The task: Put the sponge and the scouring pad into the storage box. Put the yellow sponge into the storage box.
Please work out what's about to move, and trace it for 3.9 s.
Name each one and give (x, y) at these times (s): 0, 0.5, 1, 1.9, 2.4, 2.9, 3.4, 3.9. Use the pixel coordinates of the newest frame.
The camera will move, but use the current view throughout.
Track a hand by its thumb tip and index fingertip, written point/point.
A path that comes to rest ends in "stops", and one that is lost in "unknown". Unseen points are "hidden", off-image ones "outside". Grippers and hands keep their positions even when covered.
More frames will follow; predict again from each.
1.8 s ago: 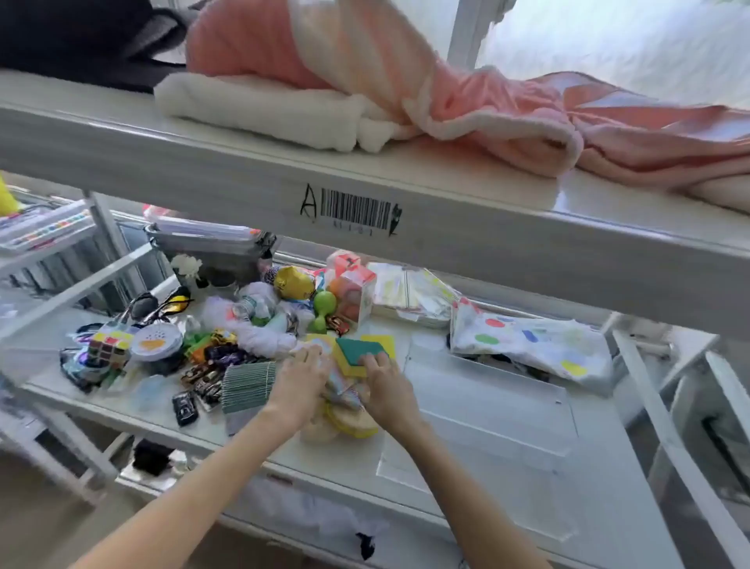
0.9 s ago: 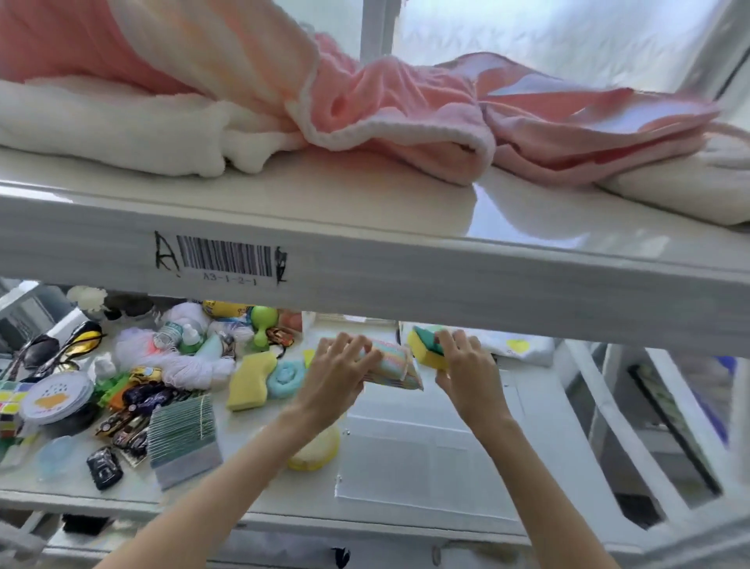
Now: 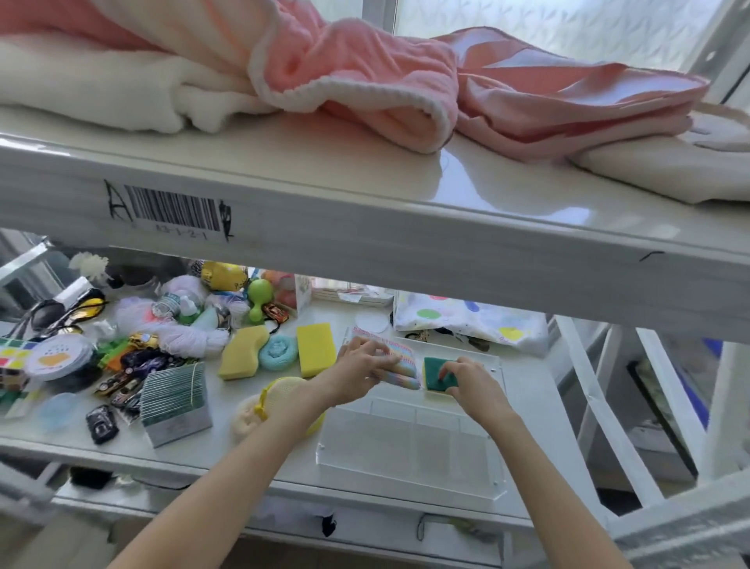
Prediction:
rectangular yellow sponge: (316, 348) (316, 348) (316, 348) (303, 311) (458, 361) (461, 371) (468, 373) (468, 373)
wavy yellow sponge: (243, 352) (243, 352) (243, 352) (260, 324) (358, 385) (364, 424) (354, 422) (354, 422)
round yellow and silver sponge: (287, 404) (287, 404) (287, 404) (287, 404) (287, 404) (287, 404) (286, 406) (291, 368)
beige scrubber ball: (247, 418) (247, 418) (247, 418) (247, 418) (247, 418) (247, 418) (248, 420) (259, 396)
left hand: (379, 373)/(400, 356) (388, 378)/(389, 370) (319, 355)/(326, 351) (263, 344)/(251, 321) (350, 411)/(359, 371) (355, 440)/(358, 421) (262, 439)/(263, 396) (269, 424)/(268, 374)
right hand: (455, 386)/(442, 375) (453, 379)/(441, 373) (368, 341)/(368, 333) (298, 341)/(312, 306) (471, 388)/(457, 356) (477, 388)/(457, 363) (296, 419)/(283, 377) (291, 380)/(296, 352)

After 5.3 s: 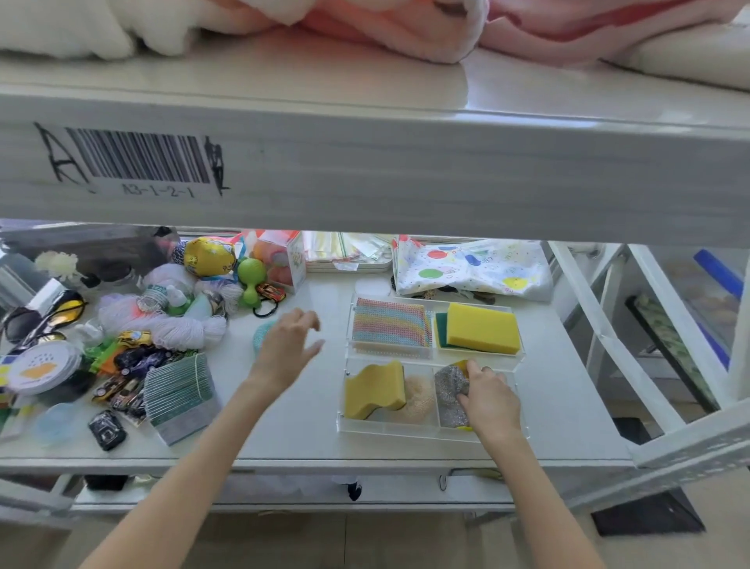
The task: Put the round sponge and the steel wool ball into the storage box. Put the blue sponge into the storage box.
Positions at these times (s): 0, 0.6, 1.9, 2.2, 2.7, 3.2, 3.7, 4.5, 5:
round blue sponge: (265, 339) (282, 335) (509, 400) (514, 403) (503, 406) (503, 406) (503, 406) (505, 409) (503, 403)
left hand: (322, 341)/(315, 330) (286, 350)/(278, 329) (512, 415)/(505, 373) (501, 409)/(508, 371) (405, 393)/(399, 348) (385, 407)/(390, 366) (386, 410)/(389, 367) (385, 413)/(392, 370) (393, 331)/(394, 320)
right hand: (462, 389)/(468, 370) (465, 391)/(484, 375) (564, 415)/(563, 403) (542, 401)/(541, 391) (476, 389)/(476, 367) (488, 393)/(472, 377) (426, 407)/(412, 389) (519, 399)/(495, 389) (482, 346)/(472, 314)

